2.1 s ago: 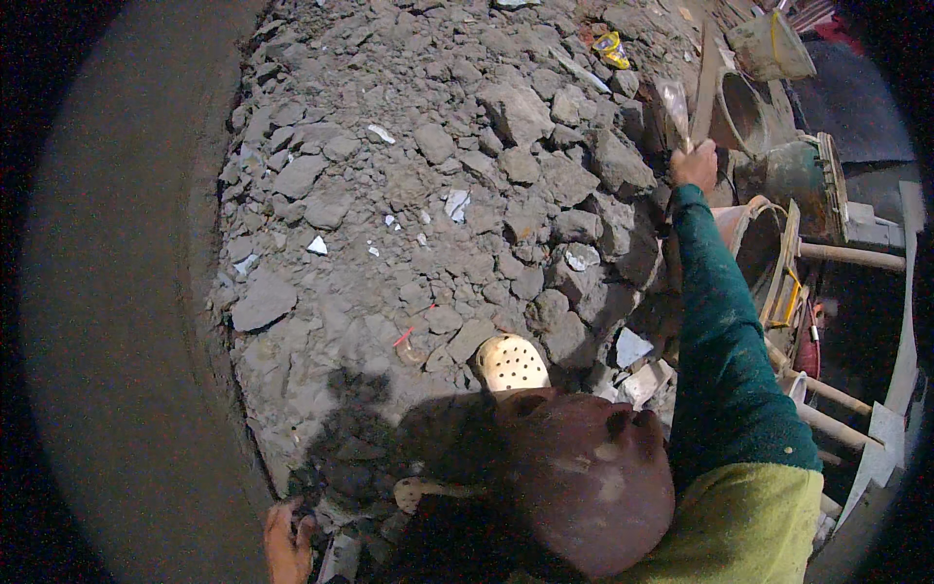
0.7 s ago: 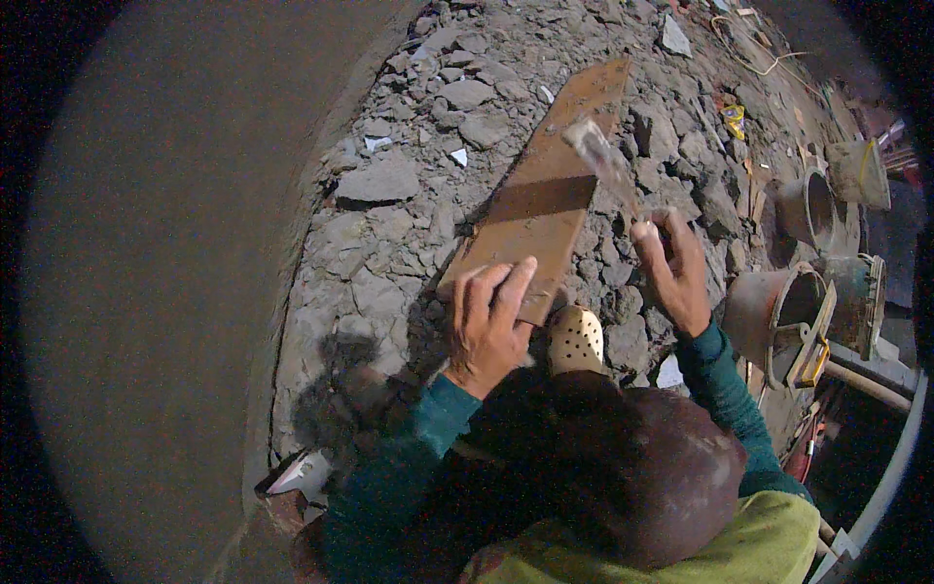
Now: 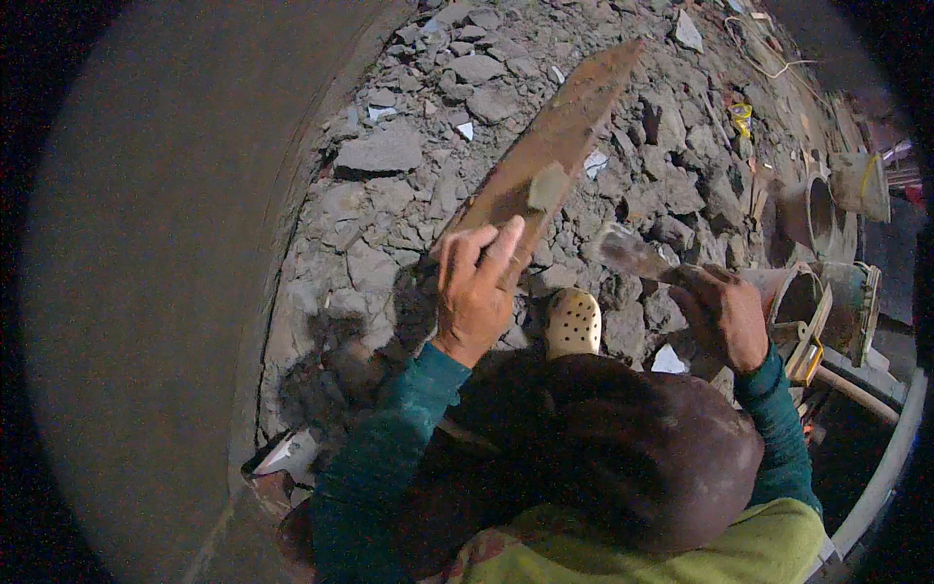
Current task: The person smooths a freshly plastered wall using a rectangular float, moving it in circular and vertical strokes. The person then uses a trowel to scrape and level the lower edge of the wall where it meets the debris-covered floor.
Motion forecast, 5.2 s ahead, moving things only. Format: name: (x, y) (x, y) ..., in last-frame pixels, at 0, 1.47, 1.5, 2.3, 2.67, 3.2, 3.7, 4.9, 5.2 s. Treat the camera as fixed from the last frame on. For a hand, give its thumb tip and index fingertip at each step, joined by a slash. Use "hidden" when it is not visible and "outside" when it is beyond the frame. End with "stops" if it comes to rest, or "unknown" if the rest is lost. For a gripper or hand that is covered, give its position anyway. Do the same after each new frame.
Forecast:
metal trowel with yellow-green handle: (649, 263) (314, 322) (305, 333) (278, 351) (284, 345) (281, 338) (285, 318) (287, 324) (287, 314)
brown plywood board: (543, 168) (538, 202) stops
left hand: (517, 260)/(519, 220) (432, 507)/(400, 469) (428, 515)/(397, 474) (406, 560)/(372, 498) (405, 555)/(375, 498) (411, 557)/(380, 496) (386, 525)/(354, 472) (359, 504)/(331, 473) (359, 501)/(331, 471)
right hand: (686, 296)/(687, 277) (313, 345)/(316, 345) (307, 360)/(309, 361) (278, 381)/(282, 380) (278, 373)/(284, 375) (276, 367)/(285, 367) (280, 348)/(290, 353) (286, 349)/(293, 352) (283, 342)/(290, 343)

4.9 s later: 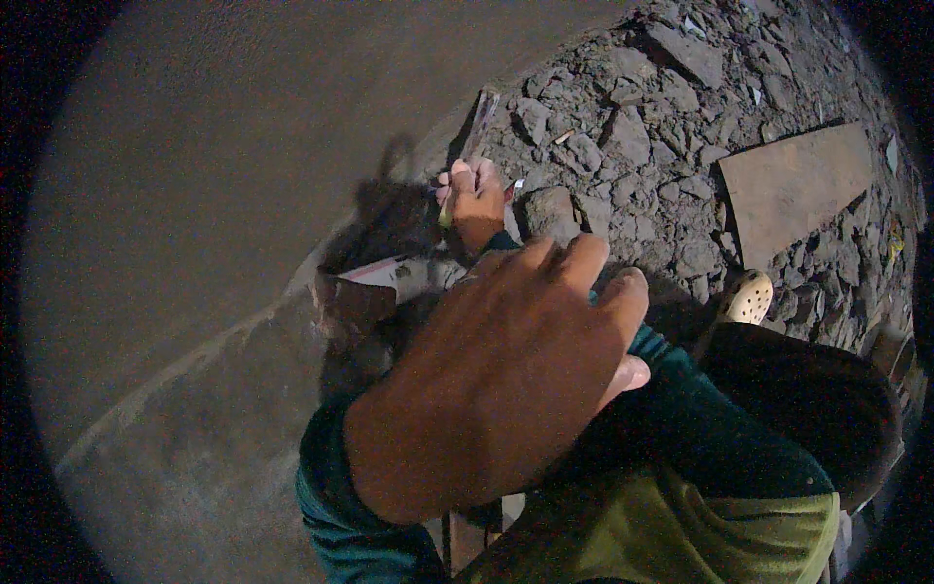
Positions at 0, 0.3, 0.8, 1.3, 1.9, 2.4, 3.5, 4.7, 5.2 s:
metal trowel with yellow-green handle: (474, 140) (478, 133) (496, 117) (508, 111) (475, 142) (477, 138) (474, 136) (486, 122) (491, 120)
right hand: (457, 164)/(459, 173) (456, 157)/(458, 163) (474, 144)/(476, 152) (492, 130)/(492, 136) (459, 170)/(459, 175) (457, 162)/(460, 169) (455, 162)/(454, 172) (465, 142)/(463, 150) (471, 145)/(470, 153)

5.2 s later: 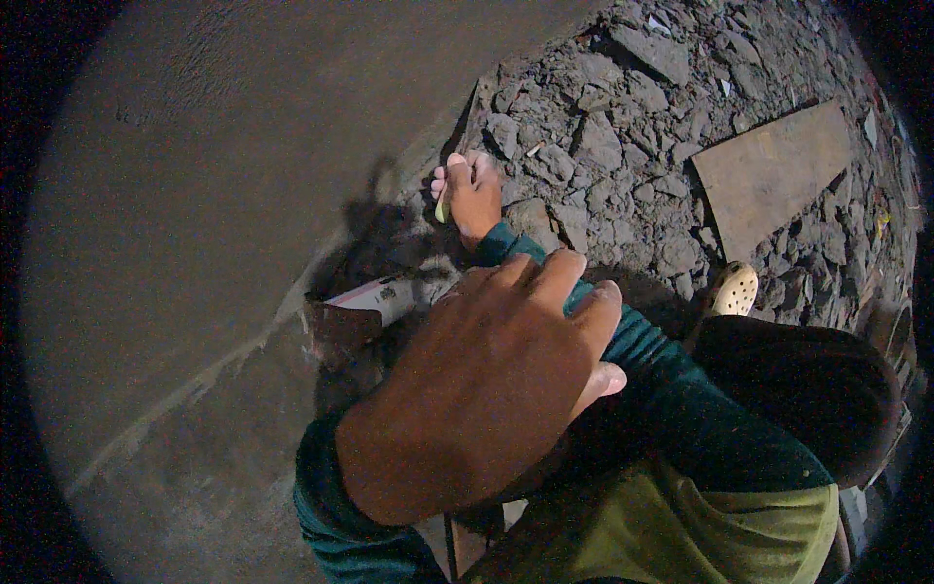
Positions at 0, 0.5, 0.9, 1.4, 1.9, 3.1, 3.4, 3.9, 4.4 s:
metal trowel with yellow-green handle: (471, 128) (505, 101) (526, 93) (547, 84) (570, 55) (527, 77) (538, 71) (541, 71) (556, 59)
left hand: (601, 378)/(586, 313) (602, 392)/(600, 299) (605, 391)/(598, 305) (616, 366)/(601, 303) (600, 366)/(597, 280) (599, 367)/(603, 278) (599, 365)/(603, 276) (604, 364)/(603, 274) (603, 358)/(605, 266)
right hand: (452, 154)/(452, 163) (483, 121)/(479, 131) (506, 108)/(502, 120) (528, 101)/(519, 107) (552, 67)/(547, 74) (513, 93)/(507, 100) (519, 89)/(516, 95) (525, 88)/(520, 94) (539, 75)/(535, 79)

